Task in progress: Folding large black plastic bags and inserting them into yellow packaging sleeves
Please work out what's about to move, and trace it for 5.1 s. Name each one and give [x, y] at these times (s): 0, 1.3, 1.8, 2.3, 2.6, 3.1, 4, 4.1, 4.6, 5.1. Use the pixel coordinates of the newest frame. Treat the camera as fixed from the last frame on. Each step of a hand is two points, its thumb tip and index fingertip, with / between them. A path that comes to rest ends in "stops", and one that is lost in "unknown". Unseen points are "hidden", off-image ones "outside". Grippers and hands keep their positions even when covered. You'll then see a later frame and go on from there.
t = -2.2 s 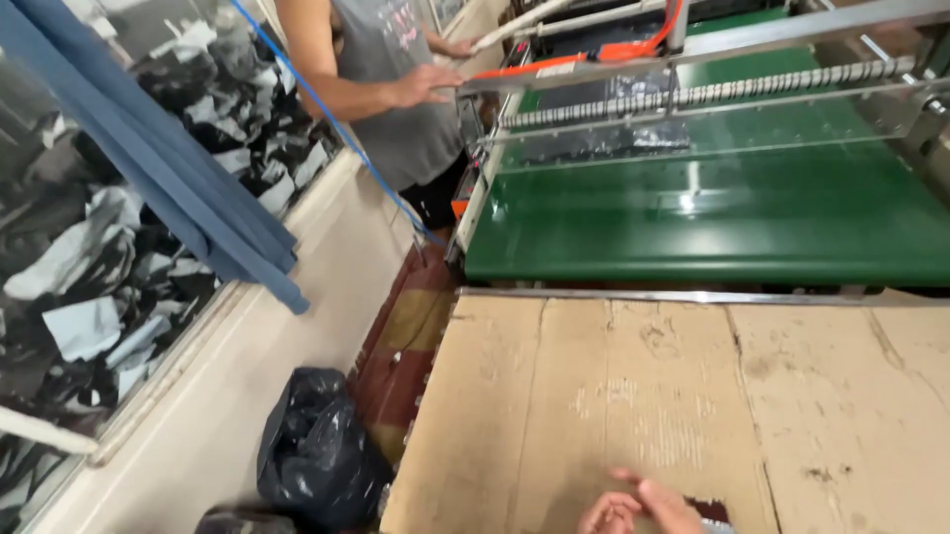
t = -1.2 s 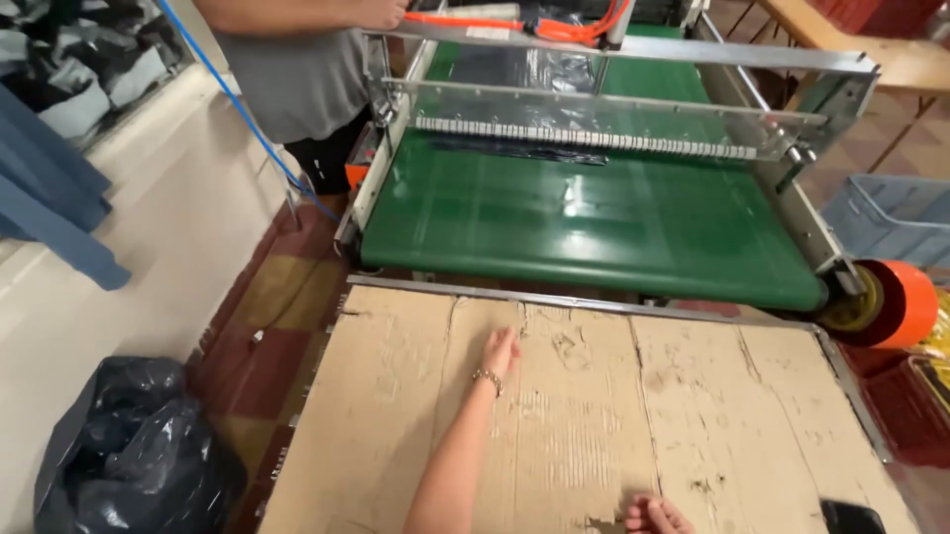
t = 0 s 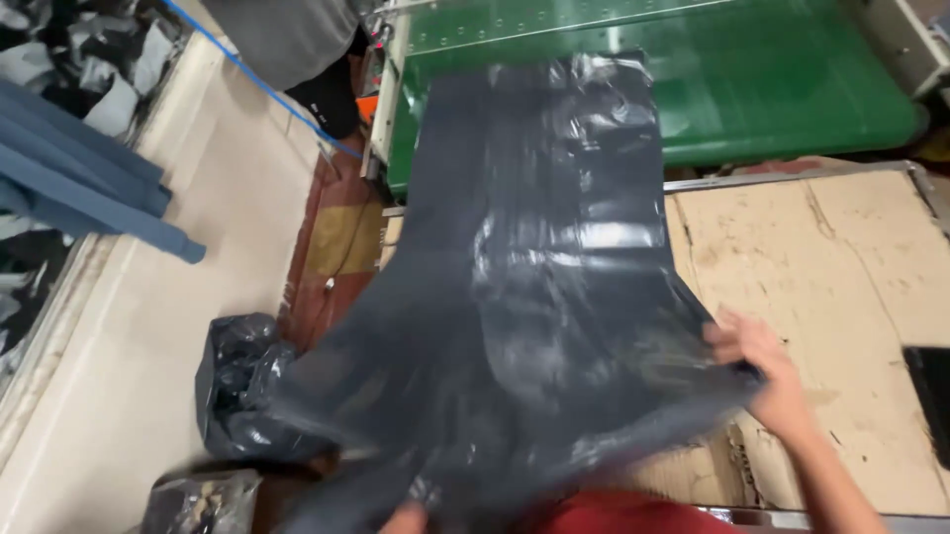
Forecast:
large black plastic bags: [527, 297] [609, 285] [601, 276] [589, 278] [587, 263] [596, 286] [613, 251] [612, 275] [606, 258] [610, 305]
left hand: [427, 480]/[431, 461] [442, 438]/[433, 444] [576, 334]/[559, 296] [579, 254]/[566, 237] [482, 223]/[501, 220] [436, 268]/[426, 267] [475, 289]/[464, 279] [465, 271]/[458, 260] [430, 222]/[442, 217] [456, 388]/[464, 382]
right hand: [721, 367]/[718, 353] [770, 433]/[780, 439] [628, 302]/[625, 266] [653, 188]/[676, 173] [686, 197]/[694, 180] [713, 238]/[694, 229] [678, 254]/[676, 235] [680, 228]/[678, 215] [750, 191]/[749, 190] [736, 407]/[739, 394]

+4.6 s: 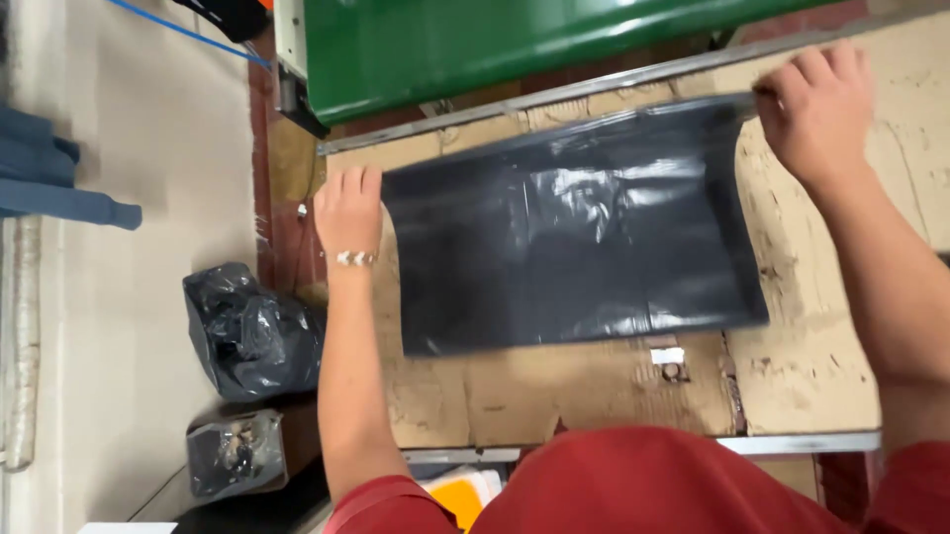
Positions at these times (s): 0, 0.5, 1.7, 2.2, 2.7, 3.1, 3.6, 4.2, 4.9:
large black plastic bags: [572, 237] [576, 280] [580, 275] [599, 352] [646, 318] [657, 336] [566, 314] [560, 315] [599, 355]
yellow printed packaging sleeve: [453, 501] [453, 501] [453, 501] [453, 501] [453, 501] [453, 501] [453, 501] outside [327, 412]
left hand: [362, 183]/[375, 176] [430, 359]/[438, 350] [495, 351]/[480, 299] [549, 356]/[550, 357] [554, 313]/[539, 322] [610, 295]/[595, 280] [416, 482]/[414, 483] [455, 533]/[460, 533] [414, 334]/[409, 323]
right hand: [765, 90]/[763, 91] [730, 344]/[734, 330] [621, 275]/[650, 226] [568, 443]/[563, 419] [660, 400]/[664, 404] [734, 354]/[767, 322] [611, 313]/[619, 299] [609, 317]/[612, 303] [664, 353]/[661, 348]

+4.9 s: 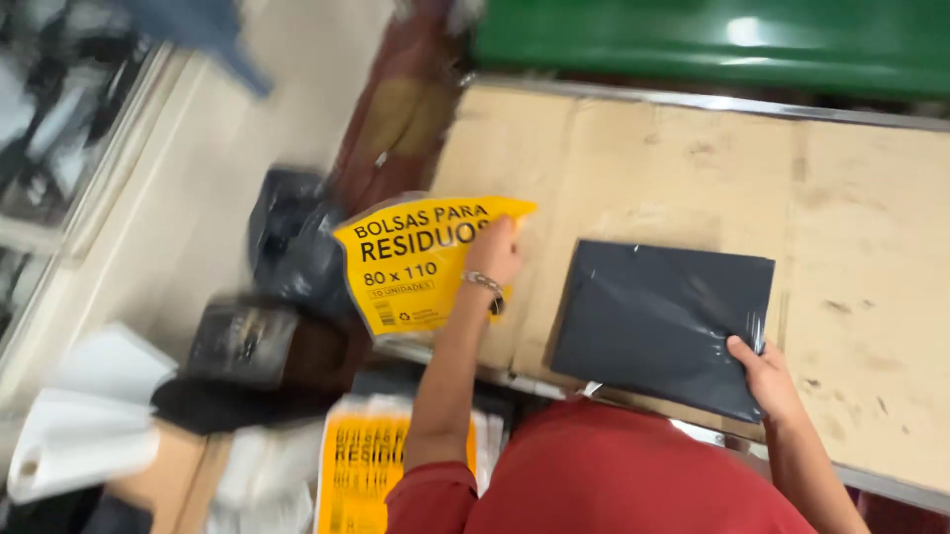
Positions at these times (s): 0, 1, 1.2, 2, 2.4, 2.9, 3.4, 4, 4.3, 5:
large black plastic bags: [665, 326] [637, 300] [617, 308] hidden hidden hidden hidden hidden hidden hidden
yellow printed packaging sleeve: [423, 267] [578, 162] [586, 164] [635, 283] [688, 242] [699, 274] outside outside outside hidden
left hand: [513, 240]/[511, 231] [541, 264]/[539, 253] [532, 254]/[526, 245] [551, 301]/[561, 280] [593, 314]/[609, 298] [676, 357]/[692, 363] [778, 413]/[800, 420] outside outside [723, 429]/[734, 429]
right hand: [734, 338]/[729, 337] [672, 353]/[665, 362] [674, 282]/[677, 287] unknown

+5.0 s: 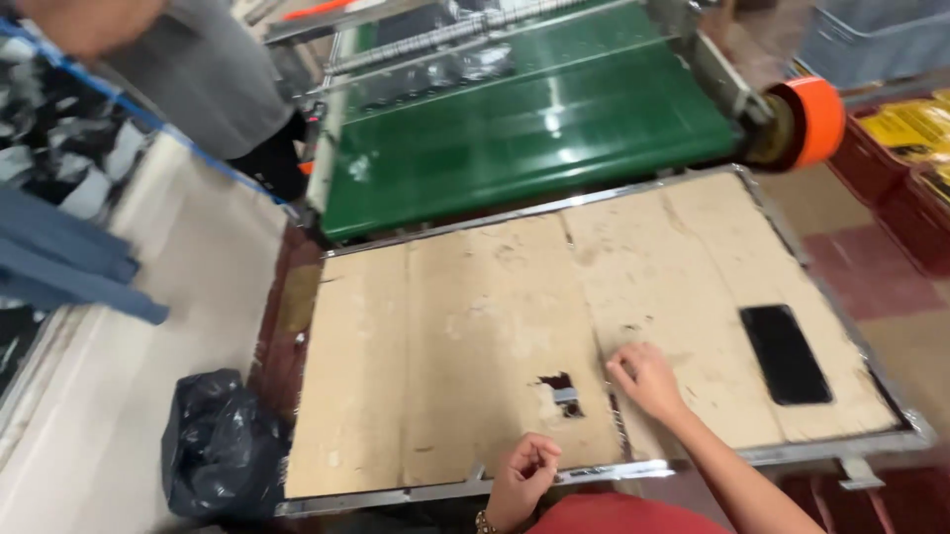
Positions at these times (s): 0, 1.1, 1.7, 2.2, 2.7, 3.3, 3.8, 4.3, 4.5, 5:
large black plastic bags: [433, 56] [433, 56] [433, 56] [433, 56] [433, 56] [432, 206] [461, 321] [491, 306] [487, 297] [498, 324]
left hand: [554, 462]/[557, 456] [470, 363]/[470, 368] [470, 353]/[470, 359] [466, 257]/[471, 265] [430, 228]/[450, 229] [396, 312]/[396, 314] [317, 408]/[322, 428] [378, 373]/[363, 387] [383, 425]/[373, 443] [410, 383]/[394, 379]
right hand: [610, 363]/[617, 370] [604, 340]/[616, 319] [599, 337]/[614, 317] [600, 348]/[615, 324] [602, 347]/[615, 322] [569, 306]/[579, 261] [661, 419]/[673, 416] [620, 317]/[622, 326] [632, 350]/[641, 363] [634, 357]/[654, 360]

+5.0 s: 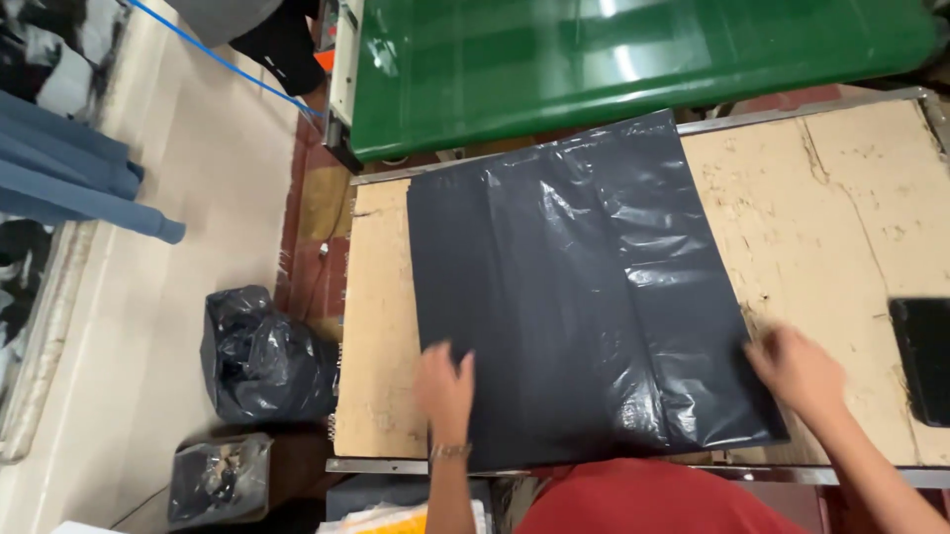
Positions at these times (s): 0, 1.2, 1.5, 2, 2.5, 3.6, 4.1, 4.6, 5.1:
large black plastic bags: [579, 297] [566, 248] [570, 256] [578, 261] [587, 259] [624, 279] [630, 343] [656, 374] [652, 360]
left hand: [470, 354]/[451, 348] [420, 248]/[420, 247] [424, 247]/[412, 243] [424, 221]/[423, 218] [443, 364]/[446, 362] [529, 308]/[506, 270] [515, 403]/[508, 395] [530, 326]/[541, 338] [570, 312]/[557, 306]
right hand: [739, 343]/[761, 346] [705, 215]/[679, 205] [714, 216]/[684, 199] [675, 170]/[674, 162] [735, 339]/[738, 333] [609, 279]/[634, 232] [542, 407]/[533, 365] [637, 402]/[631, 410] [700, 416]/[698, 415]

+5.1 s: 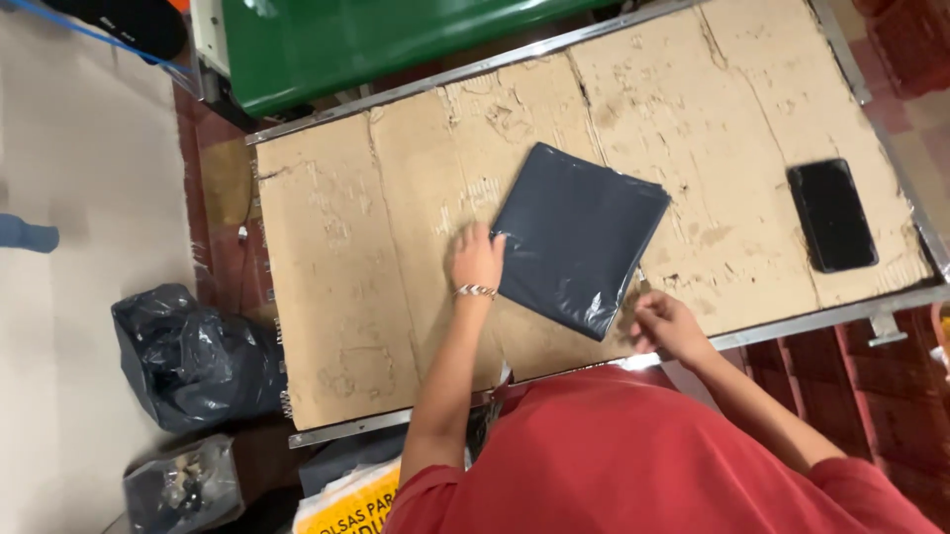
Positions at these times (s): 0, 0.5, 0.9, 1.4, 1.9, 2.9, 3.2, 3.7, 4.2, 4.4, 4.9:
large black plastic bags: [579, 240] [562, 261] [525, 250] [520, 249] [520, 264] [605, 299] [588, 302] [572, 303] [548, 298] [538, 262] [500, 305]
yellow printed packaging sleeve: [356, 507] [356, 507] outside outside [231, 485] [371, 259] [375, 251] [376, 242] [358, 251] [353, 241] [356, 233]
left hand: [503, 233]/[490, 231] [488, 287]/[484, 278] [433, 484]/[425, 488] [432, 512]/[433, 509] [293, 381]/[291, 378] [461, 270]/[456, 270] [461, 268]/[455, 267] [452, 276]/[447, 253] [436, 287]/[427, 254] [429, 288]/[418, 266] [395, 326]/[385, 319]
right hand: [636, 306]/[634, 306] [608, 208]/[612, 195] [573, 235]/[574, 226] [577, 235]/[577, 223] [571, 257]/[568, 250] [662, 284]/[655, 275] [645, 285]/[640, 276] [628, 289]/[626, 282] [601, 284]/[598, 276] [588, 267]/[586, 259] [543, 270]/[543, 279]

